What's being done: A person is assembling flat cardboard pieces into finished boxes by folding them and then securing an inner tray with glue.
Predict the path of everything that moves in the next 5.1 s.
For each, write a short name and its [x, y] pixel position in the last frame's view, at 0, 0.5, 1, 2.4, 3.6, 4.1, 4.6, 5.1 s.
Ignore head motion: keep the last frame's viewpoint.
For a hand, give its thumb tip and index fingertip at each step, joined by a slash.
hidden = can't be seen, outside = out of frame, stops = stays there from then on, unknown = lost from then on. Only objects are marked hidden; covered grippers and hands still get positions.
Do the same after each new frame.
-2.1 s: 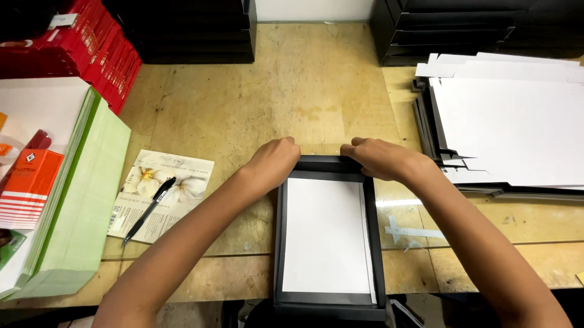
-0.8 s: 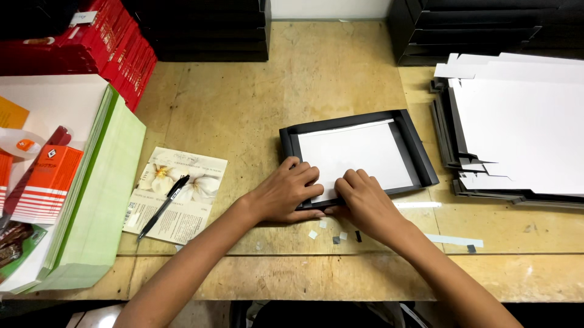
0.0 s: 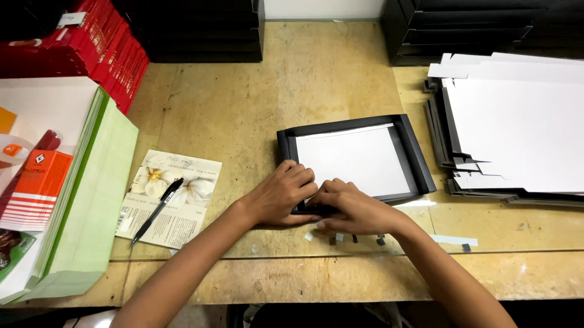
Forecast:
black cardboard tray with white interior: [353, 165] [353, 164] [353, 166] [329, 167] [331, 165] [326, 158] [322, 155] [321, 159]
left hand: [317, 217]/[306, 197] [316, 219]/[303, 194] [312, 220]/[318, 181] [320, 228]/[327, 223] [320, 226]/[323, 224] [326, 224]/[332, 215] [338, 206]/[335, 202] [336, 199]/[334, 201]
right hand: [317, 225]/[318, 215] [310, 225]/[304, 207] [299, 225]/[309, 211] [346, 245]/[348, 227] [326, 257]/[335, 232] [340, 229]/[344, 219] [358, 209]/[369, 201] [369, 211]/[366, 197]

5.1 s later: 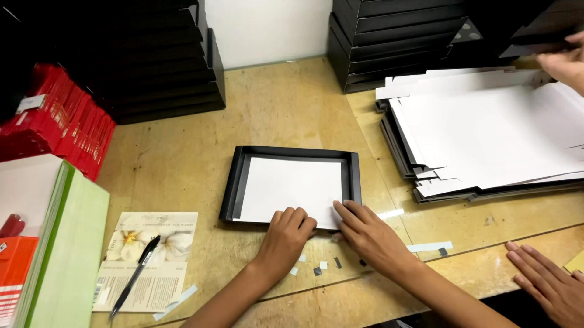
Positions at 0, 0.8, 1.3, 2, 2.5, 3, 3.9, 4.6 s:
black cardboard tray with white interior: [291, 190] [328, 121] hidden hidden hidden hidden hidden hidden
black-and-white die-cut box blank: [490, 130] [490, 130] [490, 130] [490, 130] [522, 106] [328, 224] [277, 190] [284, 167]
left hand: [312, 227]/[311, 229] [291, 237]/[277, 223] [327, 237]/[322, 215] [326, 236]/[323, 213] [297, 214]/[301, 203] [268, 193]/[274, 172] [273, 156]/[269, 131] [286, 216]/[276, 206]
right hand: [346, 232]/[340, 220] [384, 150]/[370, 145] unknown

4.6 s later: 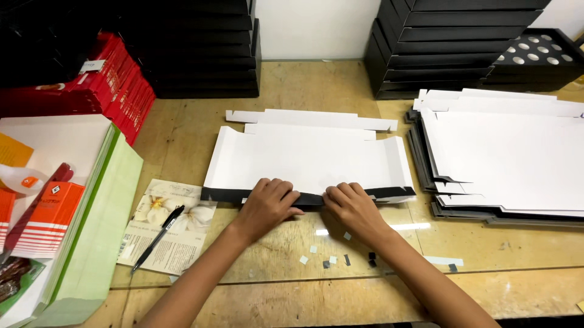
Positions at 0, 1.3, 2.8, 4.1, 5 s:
black-and-white die-cut box blank: [308, 162] [309, 166] [351, 213] [304, 181] [302, 184]
left hand: [303, 209]/[295, 198] [288, 184]/[274, 201] [296, 215]/[292, 206] [311, 215]/[293, 210] [248, 203]/[260, 182]
right hand: [326, 206]/[327, 202] [329, 176]/[337, 180] [373, 175]/[373, 166] [325, 211]/[333, 211] [376, 188]/[361, 169]

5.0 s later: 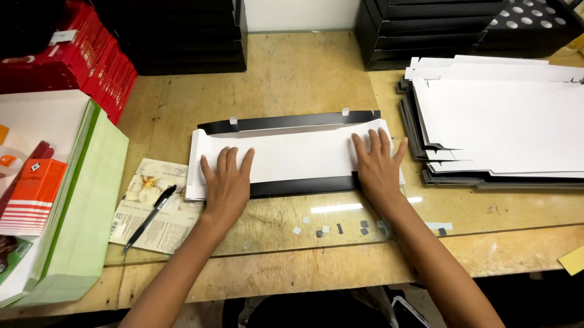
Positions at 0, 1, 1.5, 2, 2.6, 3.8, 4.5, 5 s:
black-and-white die-cut box blank: [294, 157] [330, 212] [334, 202] [334, 206] [334, 209] [340, 217] stops
left hand: [239, 177]/[250, 156] [292, 144]/[279, 115] [289, 148]/[302, 126] [291, 149]/[306, 129] [286, 165]/[287, 139] [302, 150]/[287, 137] [302, 156]/[306, 151] [295, 159]/[306, 145]
right hand: [367, 158]/[352, 140] [360, 145]/[370, 123] [350, 127]/[352, 106] [335, 132]/[327, 121] [362, 158]/[341, 146] [352, 149]/[361, 142] [369, 153]/[358, 142] [361, 156]/[359, 146]

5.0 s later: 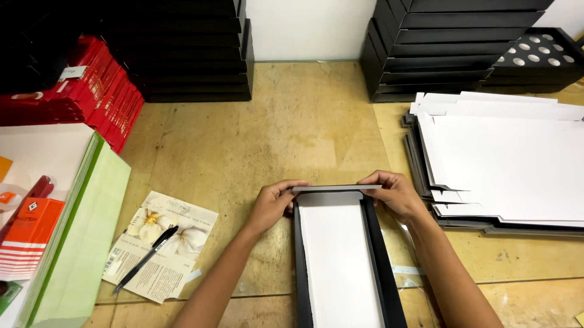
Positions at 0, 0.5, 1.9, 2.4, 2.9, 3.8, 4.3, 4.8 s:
black-and-white die-cut box blank: [339, 260] [340, 263] [355, 248] [310, 206] [321, 177] stops
left hand: [295, 197]/[307, 183] [302, 210]/[305, 197] [276, 193]/[272, 189] [228, 223]/[232, 181] [292, 258]/[289, 231] [307, 266]/[300, 236] [310, 264]/[301, 237] [311, 261]/[300, 238]
right hand: [362, 193]/[361, 183] [370, 205]/[366, 191] [334, 182]/[327, 168] [302, 269]/[294, 237] [320, 246]/[317, 228] [309, 259]/[314, 242] [308, 259]/[314, 239] [315, 259]/[322, 249]

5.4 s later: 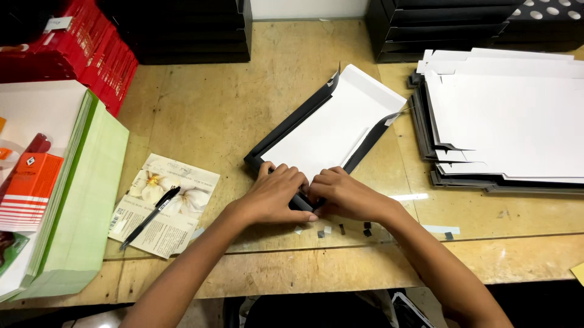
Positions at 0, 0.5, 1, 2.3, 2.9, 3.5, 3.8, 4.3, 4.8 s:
black-and-white die-cut box blank: [327, 138] [313, 139] [319, 150] [321, 147] [322, 175] [321, 192] [321, 191] [320, 194] [319, 195]
left hand: [313, 220]/[301, 192] [317, 225]/[313, 195] [325, 233]/[328, 204] [327, 223]/[328, 214] [281, 142]/[259, 107] [281, 140]/[296, 130] [284, 137]/[296, 128] [284, 140]/[299, 130] [288, 133]/[295, 127]
right hand: [317, 213]/[315, 203] [337, 197]/[338, 199] [353, 223]/[352, 214] [335, 238]/[337, 225] [350, 117]/[356, 104] [335, 109]/[341, 104] [348, 107]/[350, 101] [332, 108]/[332, 95] [329, 113]/[328, 110]

